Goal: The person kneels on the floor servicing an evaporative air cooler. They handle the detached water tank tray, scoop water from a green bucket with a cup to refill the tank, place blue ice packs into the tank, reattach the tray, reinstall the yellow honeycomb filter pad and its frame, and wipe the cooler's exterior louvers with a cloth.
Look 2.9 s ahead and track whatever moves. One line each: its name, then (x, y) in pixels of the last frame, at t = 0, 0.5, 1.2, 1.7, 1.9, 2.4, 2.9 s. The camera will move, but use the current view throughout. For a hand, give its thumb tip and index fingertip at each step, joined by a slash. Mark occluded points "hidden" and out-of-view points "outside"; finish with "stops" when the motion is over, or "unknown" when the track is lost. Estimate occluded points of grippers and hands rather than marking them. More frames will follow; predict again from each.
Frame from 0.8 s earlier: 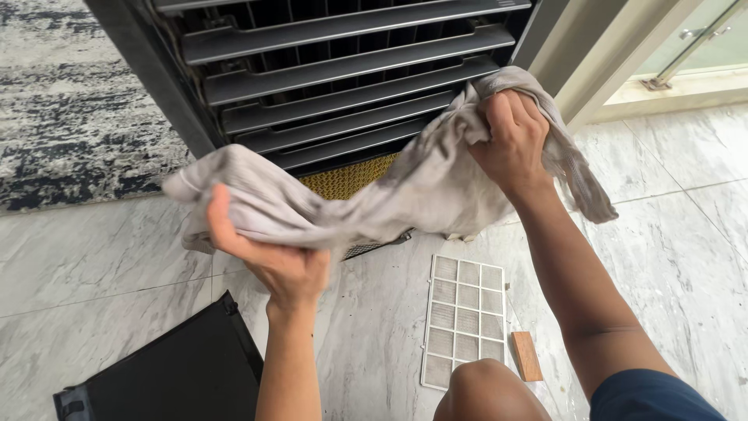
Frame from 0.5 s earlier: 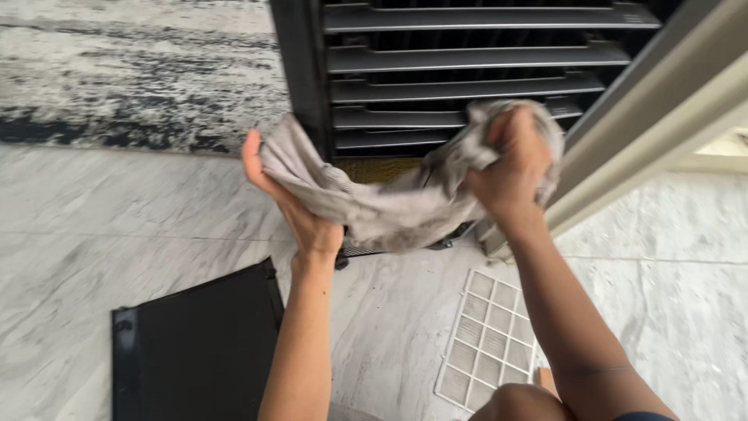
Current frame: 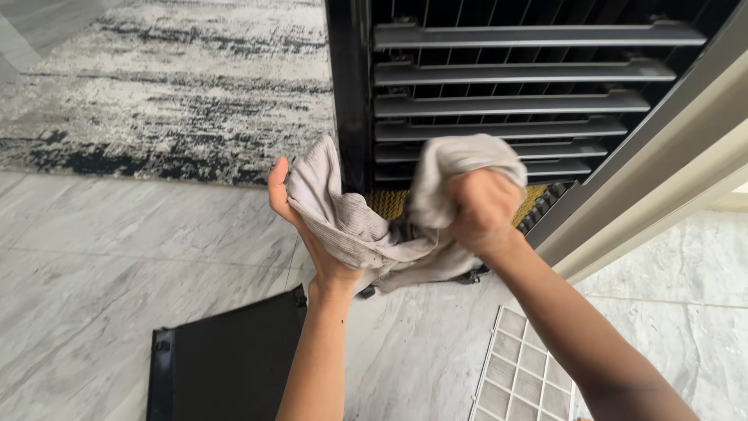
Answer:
light gray cloth: (403, 234) (395, 203) (403, 206) (444, 202) (493, 208) (371, 195) (476, 203)
left hand: (356, 192)/(290, 164) (379, 177)/(299, 151) (352, 170)/(263, 161) (407, 157)/(323, 135) (449, 169)/(350, 139) (332, 169)/(237, 143) (419, 164)/(317, 125)
right hand: (435, 184)/(436, 178) (417, 185)/(417, 168) (389, 164)/(391, 148) (493, 171)/(496, 141) (580, 155)/(607, 154) (373, 121)/(368, 101) (570, 120)/(577, 112)

